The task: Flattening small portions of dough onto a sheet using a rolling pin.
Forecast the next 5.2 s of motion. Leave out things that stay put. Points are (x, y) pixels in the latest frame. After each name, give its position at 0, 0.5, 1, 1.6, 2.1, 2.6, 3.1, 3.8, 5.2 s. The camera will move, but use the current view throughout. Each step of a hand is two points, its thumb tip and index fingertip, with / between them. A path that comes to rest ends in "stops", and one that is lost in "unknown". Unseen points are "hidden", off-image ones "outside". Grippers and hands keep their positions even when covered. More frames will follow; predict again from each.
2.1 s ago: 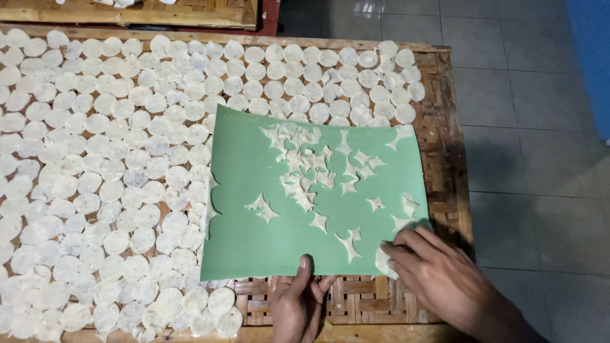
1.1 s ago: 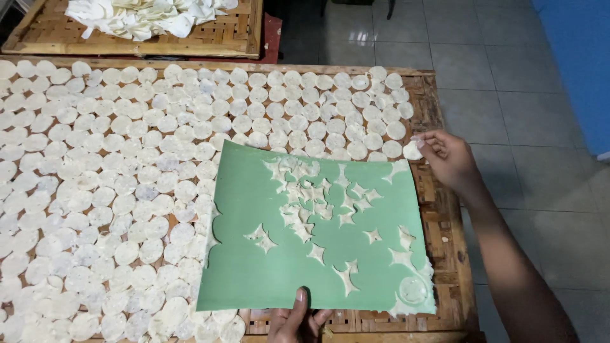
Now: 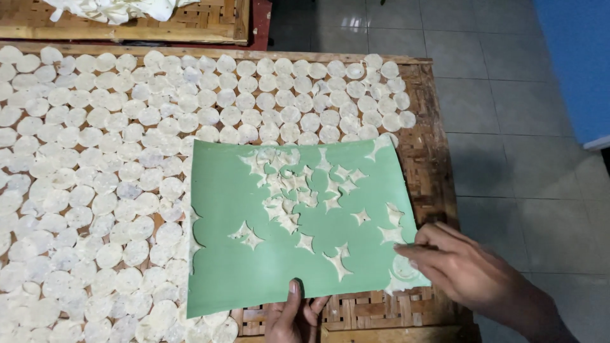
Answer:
green sheet: (301, 222) (303, 223) (305, 221) (308, 217) (307, 218) (307, 217) (304, 223) outside outside
round dough disc: (404, 267) (404, 278) (409, 176) (404, 129) (400, 133) (398, 135) (398, 135) hidden hidden
dough scraps: (289, 189) (293, 189) (293, 190) (295, 184) (294, 184) (293, 184) (289, 190) outside outside
left hand: (293, 288)/(296, 260) (295, 289)/(297, 262) (292, 286)/(296, 262) (294, 281)/(300, 257) (293, 281)/(296, 257) (292, 281)/(296, 258) (293, 288)/(292, 263) outside outside
right hand: (419, 267)/(399, 252) (414, 278)/(409, 273) (419, 176)/(418, 171) (408, 128)/(409, 120) (406, 130)/(406, 123) (411, 136)/(413, 121) (418, 145)/(418, 119) (295, 296)/(272, 271) outside

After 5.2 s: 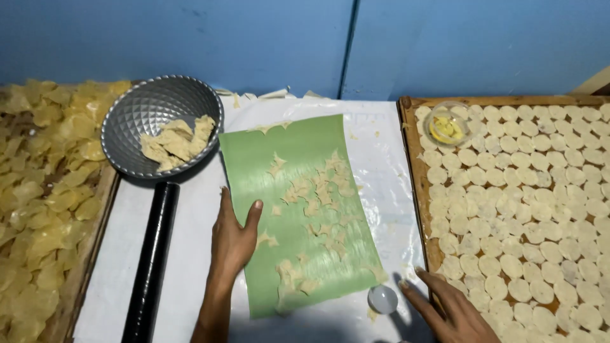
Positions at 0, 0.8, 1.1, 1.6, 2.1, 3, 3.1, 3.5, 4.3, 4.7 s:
green sheet: (297, 214) (294, 208) (293, 197) (306, 208) (295, 207) (295, 197) (296, 197) (294, 203) (302, 209) (303, 207)
small translucent round cutter cup: (382, 299) (387, 289) (355, 269) (304, 240) (377, 255) (289, 270) (275, 258) (349, 227) (332, 168) (340, 184)
dough scraps: (316, 193) (305, 193) (303, 183) (313, 192) (314, 195) (308, 186) (307, 185) (308, 189) (297, 194) (283, 215)
left hand: (258, 207)/(223, 192) (265, 263)/(243, 233) (258, 286)/(248, 264) (277, 310)/(265, 299) (263, 308)/(251, 282) (253, 283)/(242, 264) (258, 282)/(245, 267) (258, 282)/(237, 273) (260, 291)/(252, 281) (261, 291)/(251, 279)
right hand: (421, 317)/(403, 286) (387, 309)/(396, 277) (349, 282)/(362, 245) (300, 249)/(313, 220) (371, 263)/(388, 244) (278, 284)/(297, 257) (266, 268)/(283, 244) (341, 233)/(366, 221) (327, 172)/(341, 161) (333, 190)/(346, 178)

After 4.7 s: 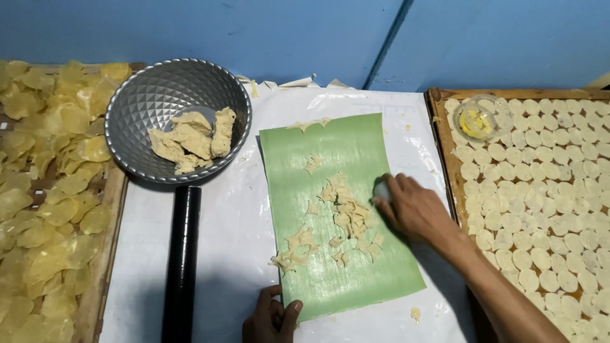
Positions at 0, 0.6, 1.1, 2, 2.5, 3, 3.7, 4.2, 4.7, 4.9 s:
black rolling pin: (181, 272) (181, 272) (181, 272) (181, 272) (181, 272) (181, 272) (184, 283) (206, 266) (244, 265) (263, 250)
small translucent round cutter cup: (383, 191) (349, 146) (295, 165) (301, 189) (429, 179) (477, 184) stops
dough scraps: (347, 215) (347, 215) (347, 215) (347, 215) (347, 215) (345, 233) (336, 227) (324, 238) (335, 225) (339, 225)
left hand: (297, 305)/(284, 292) (292, 307)/(280, 291) (288, 308)/(278, 289) (287, 298)/(272, 287) (281, 266)/(284, 259) (304, 239)/(311, 220) (203, 309)/(165, 287) (220, 307)/(182, 283) (248, 297)/(225, 260) (264, 278)/(248, 242)
right hand: (376, 197)/(384, 184) (344, 146)/(356, 139) (290, 171)/(291, 153) (286, 206)/(302, 184) (421, 187)/(441, 167) (420, 210)/(440, 178) (356, 191)/(350, 162) (300, 243)/(294, 207) (359, 247)/(359, 237) (367, 274)/(383, 247)

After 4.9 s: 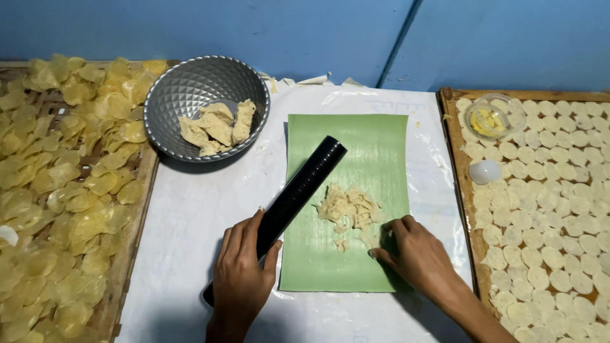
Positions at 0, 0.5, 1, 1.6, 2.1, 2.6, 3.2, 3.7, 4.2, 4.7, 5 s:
black rolling pin: (274, 221) (268, 230) (269, 231) (312, 206) (327, 201) (337, 206) (337, 178) (338, 165) (340, 190) (337, 156) (335, 154)
dough scraps: (348, 209) (344, 205) (336, 205) (354, 211) (345, 222) (341, 199) stops
left hand: (275, 246)/(261, 212) (272, 257)/(253, 224) (273, 257)/(256, 223) (308, 222)/(309, 189) (315, 220)/(320, 186) (330, 220)/(331, 191) (339, 154)/(320, 120) (333, 124)/(312, 96) (339, 186)/(317, 155) (325, 129)/(312, 110) (326, 148)/(316, 130)
right hand: (374, 254)/(391, 230) (358, 221)/(352, 201) (343, 215)/(346, 204) (391, 213)/(397, 192) (359, 242)/(358, 229) (361, 206)/(368, 177) (359, 146)/(369, 117) (359, 115)/(376, 87) (366, 173)/(378, 143) (351, 104)/(369, 85) (359, 93)/(374, 81)

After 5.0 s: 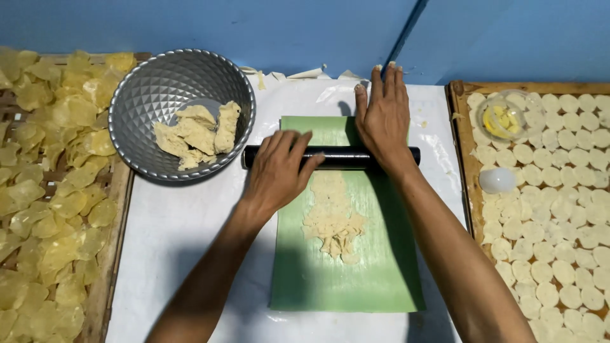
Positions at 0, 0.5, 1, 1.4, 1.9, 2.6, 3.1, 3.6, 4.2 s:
black rolling pin: (332, 157) (341, 182) (327, 190) (347, 218) (346, 226) (342, 187) (346, 192) (349, 199) (348, 175)
left hand: (320, 155)/(309, 132) (303, 208)/(296, 175) (291, 227)/(276, 196) (312, 241)/(311, 210) (312, 248)/(316, 215) (316, 159)/(301, 128) (319, 174)/(303, 141) (332, 202)/(308, 159) (330, 134)/(309, 102)
right hand: (359, 87)/(377, 70) (378, 196)/(382, 181) (351, 211)/(353, 205) (374, 266)/(366, 228) (367, 291)/(344, 247) (358, 141)/(370, 113) (360, 161)/(372, 128) (363, 177)/(377, 136) (351, 124)/(370, 98)

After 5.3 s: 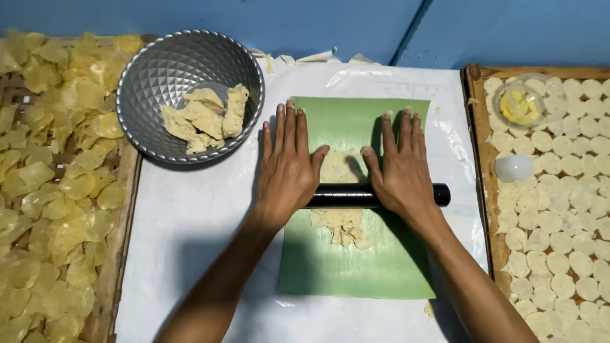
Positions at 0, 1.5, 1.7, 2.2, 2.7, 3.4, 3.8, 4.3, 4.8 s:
black rolling pin: (353, 195) (377, 282) (376, 255) (355, 208) (354, 187) (355, 156) (355, 162) (354, 214) (369, 250)
left hand: (328, 146)/(301, 112) (316, 295)/(322, 279) (312, 277)/(315, 253) (343, 216)/(313, 175) (348, 185)/(318, 140) (329, 167)/(312, 135) (316, 179)/(319, 146) (337, 184)/(317, 151) (356, 262)/(326, 218)
right hand: (363, 150)/(385, 116) (389, 319)/(388, 302) (399, 279)/(405, 261) (355, 201)/(364, 163) (362, 163)/(370, 130) (353, 128)/(368, 97) (366, 128)/(379, 99) (355, 170)/(372, 139) (381, 260)/(393, 220)

